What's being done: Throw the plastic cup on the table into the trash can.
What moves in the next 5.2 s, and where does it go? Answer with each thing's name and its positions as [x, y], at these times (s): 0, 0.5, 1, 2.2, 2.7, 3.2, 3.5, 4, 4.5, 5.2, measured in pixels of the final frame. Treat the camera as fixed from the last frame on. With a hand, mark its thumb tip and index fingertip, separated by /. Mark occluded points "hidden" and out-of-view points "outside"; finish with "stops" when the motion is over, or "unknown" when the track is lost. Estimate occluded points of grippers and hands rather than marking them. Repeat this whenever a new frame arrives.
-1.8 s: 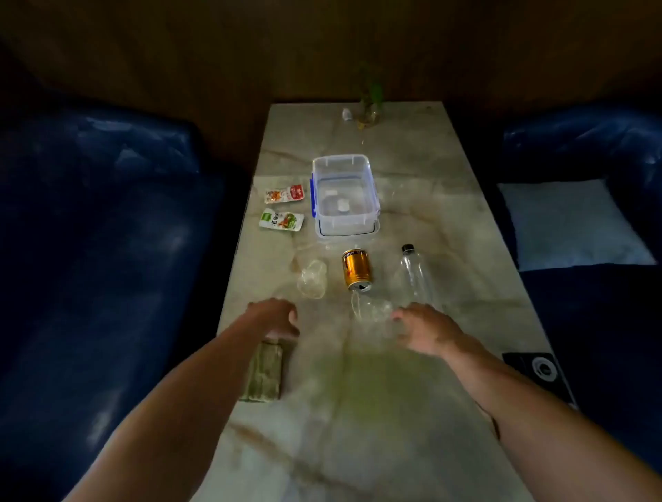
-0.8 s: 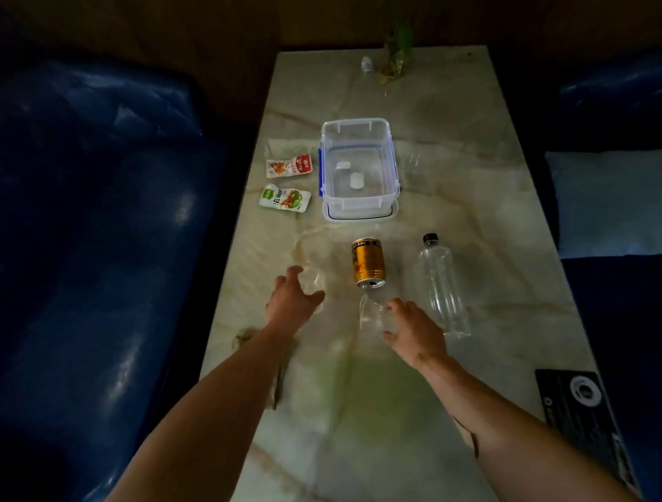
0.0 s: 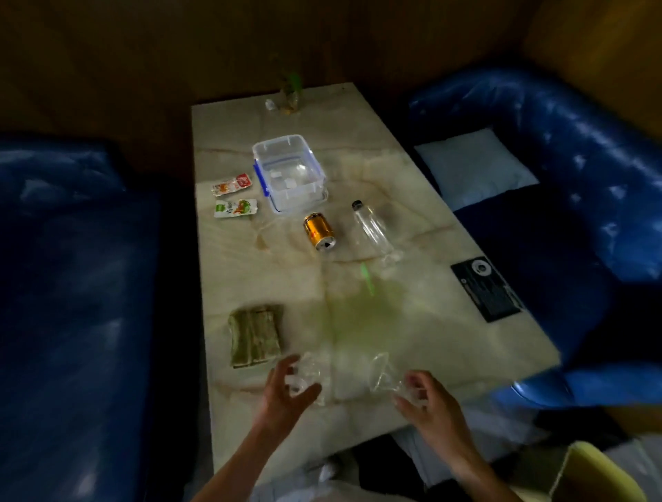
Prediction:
clear plastic cup: [307, 377] [376, 430] [548, 489] outside [648, 500] outside outside hidden hidden hidden
clear plastic cup: [391, 377] [462, 467] outside outside outside outside outside hidden hidden hidden
left hand: [317, 389]/[301, 360] [383, 448]/[374, 404] outside/[535, 471] outside outside/[638, 490] outside/[582, 493] outside/[573, 487] [609, 499]/[600, 497] outside outside/[598, 495]
right hand: [393, 404]/[403, 382] [478, 494]/[487, 484] outside outside outside outside outside outside outside outside

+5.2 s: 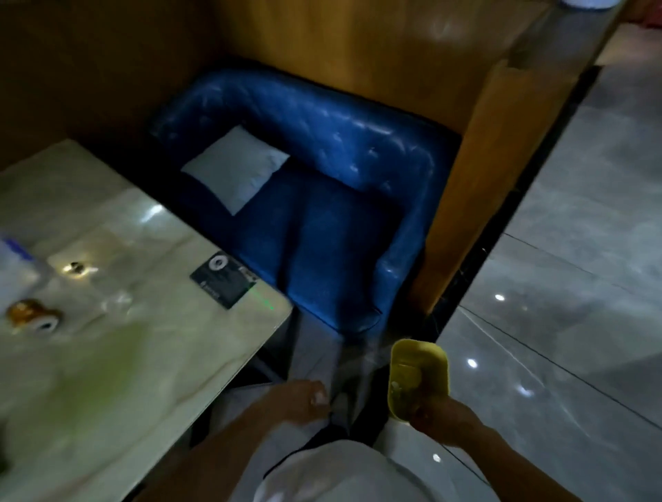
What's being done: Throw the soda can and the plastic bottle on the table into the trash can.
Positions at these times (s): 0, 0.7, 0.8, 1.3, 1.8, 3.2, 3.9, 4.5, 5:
gold soda can: [34, 316] [34, 316] [34, 316] [34, 316] [34, 316] [29, 321] [33, 414] [74, 473] [198, 416]
clear plastic bottle with black cap: [99, 287] [99, 287] [99, 287] [99, 287] [99, 287] [102, 289] [97, 357] [136, 437] [261, 410]
left hand: [326, 409]/[320, 403] outside outside outside [4, 472]/[4, 460] [37, 315]/[11, 312] [12, 415]/[9, 419] [48, 483]/[56, 476] [177, 414]/[181, 413]
right hand: [414, 411]/[415, 409] [290, 435]/[295, 434] [265, 436]/[269, 431] [134, 441]/[144, 435] [96, 372]/[106, 369] [91, 302]/[102, 272] [86, 387]/[107, 334] [116, 475]/[151, 404] [243, 446]/[275, 388]

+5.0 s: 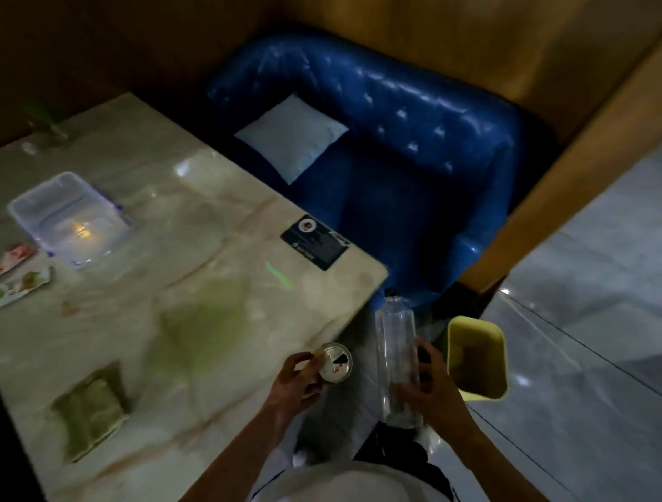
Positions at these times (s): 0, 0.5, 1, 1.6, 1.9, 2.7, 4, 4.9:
gold soda can: [331, 363] [452, 330] [520, 334] [484, 357] [475, 359] [467, 365] hidden hidden
clear plastic bottle with black cap: [398, 360] [528, 348] [590, 363] [520, 391] [501, 391] [479, 378] hidden hidden
left hand: [319, 359]/[317, 359] [447, 323]/[442, 320] [519, 332]/[510, 322] [491, 362]/[477, 348] [481, 366]/[474, 349] [471, 375]/[471, 355] [506, 337]/[491, 335] [348, 481]/[326, 472]
right hand: [392, 390]/[413, 340] [529, 367]/[557, 333] [582, 379]/[616, 358] [518, 390]/[537, 390] [499, 383]/[512, 387] [486, 371]/[490, 374] [563, 362]/[556, 360] [435, 390]/[428, 385]

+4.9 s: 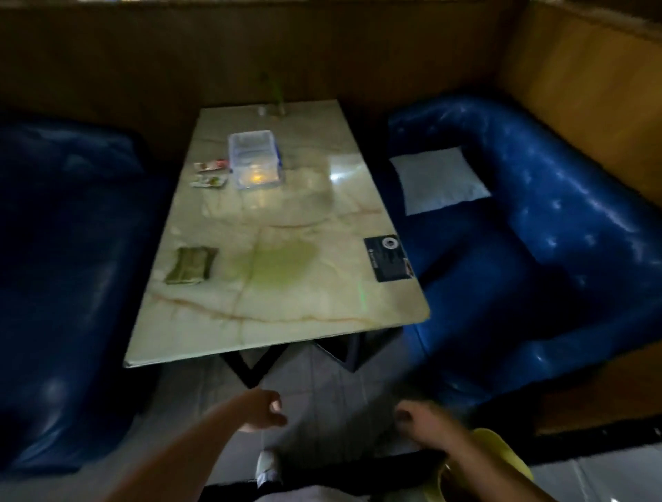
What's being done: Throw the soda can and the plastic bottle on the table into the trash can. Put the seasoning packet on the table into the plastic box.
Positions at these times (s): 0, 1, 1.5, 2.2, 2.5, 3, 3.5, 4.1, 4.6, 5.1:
left hand: [283, 419]/[275, 405] [109, 428]/[108, 424] [12, 442]/[13, 441] outside [21, 306]/[26, 310] [71, 252]/[76, 255] [100, 213]/[108, 217] [156, 173]/[165, 175] [197, 163]/[210, 164] [211, 163]/[234, 160]
right hand: [393, 421]/[392, 416] [200, 364]/[205, 360] [100, 361]/[104, 360] [80, 310]/[87, 310] [96, 286]/[104, 286] [123, 245]/[133, 249] [145, 216]/[157, 218] [187, 184]/[197, 187] [205, 175]/[219, 182] [207, 176]/[233, 180]

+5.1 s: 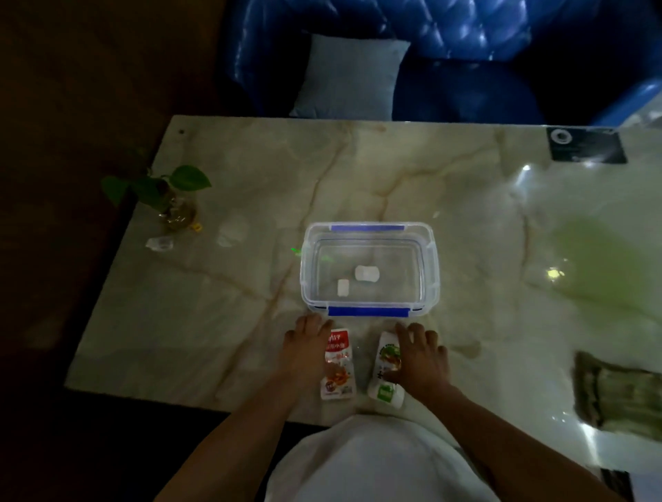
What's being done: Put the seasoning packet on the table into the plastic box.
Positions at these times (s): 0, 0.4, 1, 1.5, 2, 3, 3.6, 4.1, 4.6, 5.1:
red and white seasoning packet: [337, 363] [338, 365] [338, 341] [343, 262] [345, 278] [355, 279] [343, 276] [331, 270] stops
green and white seasoning packet: [388, 370] [391, 369] [392, 347] [394, 260] [387, 279] [378, 280] [383, 279] [400, 274] [402, 267] [403, 274]
left hand: [338, 366]/[329, 319] [339, 363]/[336, 328] [344, 326]/[339, 317] [350, 247]/[344, 238] [338, 256]/[338, 243] [352, 289]/[358, 250] [347, 293]/[353, 251] [338, 280]/[341, 242] [346, 273]/[343, 247] [346, 343]/[346, 337]
right hand: [381, 374]/[399, 324] [382, 376]/[394, 334] [390, 339]/[396, 326] [392, 248]/[392, 239] [386, 260]/[389, 251] [379, 297]/[375, 256] [380, 296]/[378, 254] [392, 282]/[385, 250] [391, 281]/[388, 265] [398, 363]/[396, 346]

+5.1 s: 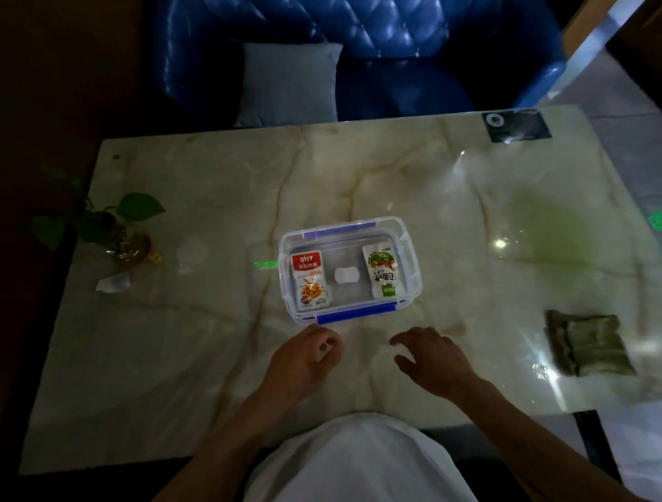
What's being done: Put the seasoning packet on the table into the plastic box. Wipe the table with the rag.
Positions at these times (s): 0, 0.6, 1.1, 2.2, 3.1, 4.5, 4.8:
left hand: [343, 350]/[341, 343] [376, 397]/[370, 374] [528, 429]/[511, 395] outside outside outside/[657, 214] outside/[642, 223]
right hand: [396, 358]/[390, 341] [456, 415]/[449, 392] [619, 487]/[605, 458] outside outside outside outside/[643, 180]

